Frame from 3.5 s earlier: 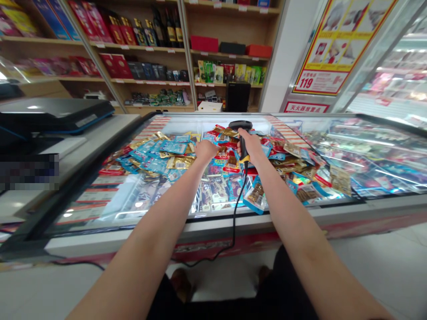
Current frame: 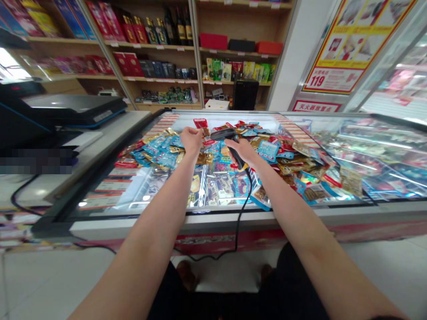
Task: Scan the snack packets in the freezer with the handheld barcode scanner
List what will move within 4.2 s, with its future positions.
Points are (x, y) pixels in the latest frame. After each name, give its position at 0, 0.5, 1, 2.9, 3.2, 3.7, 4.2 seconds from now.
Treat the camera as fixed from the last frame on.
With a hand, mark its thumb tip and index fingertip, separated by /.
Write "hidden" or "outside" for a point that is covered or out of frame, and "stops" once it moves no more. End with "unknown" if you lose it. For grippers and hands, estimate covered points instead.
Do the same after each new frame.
left hand: (199, 133)/(196, 133) (199, 133)/(196, 133) (193, 131)/(191, 131) (209, 137)/(206, 137) (206, 136)/(204, 136) stops
right hand: (223, 142)/(229, 149) (222, 142)/(229, 150) (226, 135)/(232, 144) (230, 134)/(235, 144) (227, 136)/(233, 146) (225, 140)/(231, 147) (224, 139)/(233, 148)

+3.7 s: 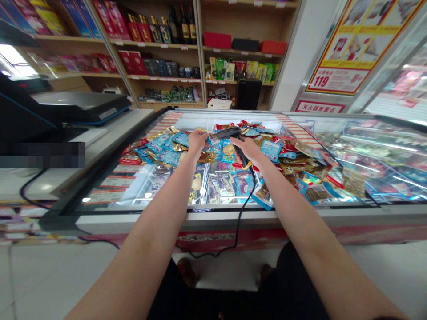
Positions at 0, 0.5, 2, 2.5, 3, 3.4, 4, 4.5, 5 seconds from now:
black handheld barcode scanner: (234, 139) (234, 138) (237, 137) (251, 127) (257, 126) (262, 126) (258, 127) (249, 132) (245, 132)
blue snack packet: (211, 140) (212, 139) (210, 135) (186, 125) (185, 132) (185, 137) stops
red snack packet: hidden hidden hidden hidden hidden hidden (235, 142) (225, 142) (222, 126)
left hand: (207, 134)/(206, 134) (208, 134)/(205, 134) (205, 133)/(203, 131) (173, 123)/(172, 118) (188, 134)/(182, 125) (223, 137)/(225, 138) (227, 138)/(229, 141) (225, 149)/(221, 146) (217, 132)/(221, 132)
right hand: (227, 139)/(234, 146) (227, 138)/(235, 147) (229, 135)/(237, 142) (246, 121)/(249, 132) (252, 120)/(255, 129) (256, 117)/(258, 128) (253, 120)/(254, 129) (242, 123)/(246, 133) (238, 128)/(242, 136)

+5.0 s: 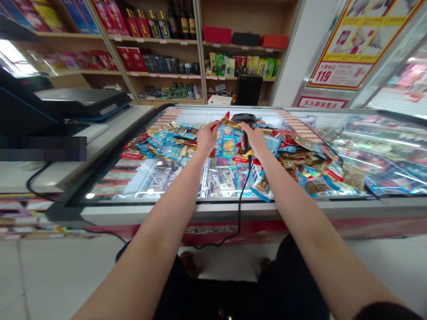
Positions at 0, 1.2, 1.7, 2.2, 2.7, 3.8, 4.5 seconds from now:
left hand: (217, 127)/(220, 127) (229, 138)/(225, 136) unknown

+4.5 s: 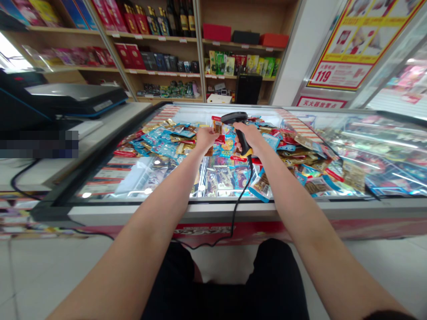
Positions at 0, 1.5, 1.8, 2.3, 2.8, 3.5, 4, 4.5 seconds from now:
black handheld barcode scanner: (237, 124) (254, 119) (251, 121) (247, 123) (238, 125) (234, 128) stops
red snack packet: (217, 124) (172, 135) stops
red snack packet: hidden (238, 147) (236, 145) (223, 132) (209, 121) stops
left hand: (217, 135)/(216, 137) (241, 148)/(233, 141) (239, 150)/(235, 141) (224, 145)/(223, 141) (212, 127)/(209, 126) (209, 128)/(206, 121) stops
right hand: (232, 124)/(235, 131) (248, 114)/(249, 121) (244, 116)/(245, 123) (240, 119)/(242, 126) (232, 122)/(236, 130) (228, 127)/(234, 134) stops

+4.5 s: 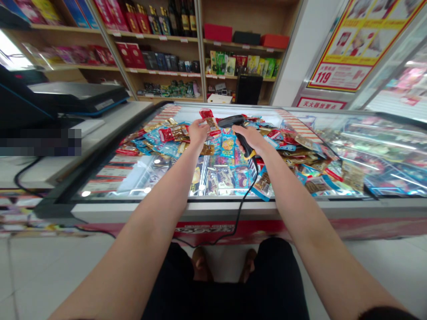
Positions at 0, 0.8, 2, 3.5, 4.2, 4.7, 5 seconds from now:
black handheld barcode scanner: (236, 127) (275, 116) (261, 118) (245, 126) stops
red snack packet: (209, 119) (165, 135) (170, 137) stops
left hand: (210, 127)/(207, 120) (194, 120)/(175, 106) unknown
right hand: (229, 126)/(236, 133) (262, 101)/(261, 117) (255, 108)/(255, 120) (240, 121)/(243, 130) stops

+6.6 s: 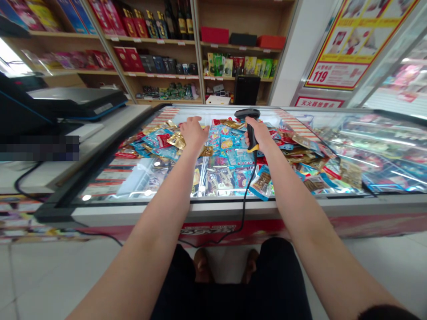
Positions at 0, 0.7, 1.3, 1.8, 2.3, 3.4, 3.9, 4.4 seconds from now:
black handheld barcode scanner: (249, 122) (255, 120) (252, 121) (250, 122) (250, 123) (241, 124) stops
blue snack packet: (225, 143) (225, 143) (227, 141) (228, 137) (224, 128) (221, 125) (219, 124) hidden
left hand: (211, 129)/(205, 121) (242, 149)/(237, 135) (228, 142)/(223, 136) (229, 140)/(222, 138) (221, 133)/(218, 132) (218, 133)/(214, 131) (216, 132)/(213, 130) unknown
right hand: (244, 116)/(245, 125) (250, 109)/(250, 120) (248, 114)/(249, 123) (246, 113)/(248, 124) (245, 113)/(248, 124) (236, 118)/(239, 129) stops

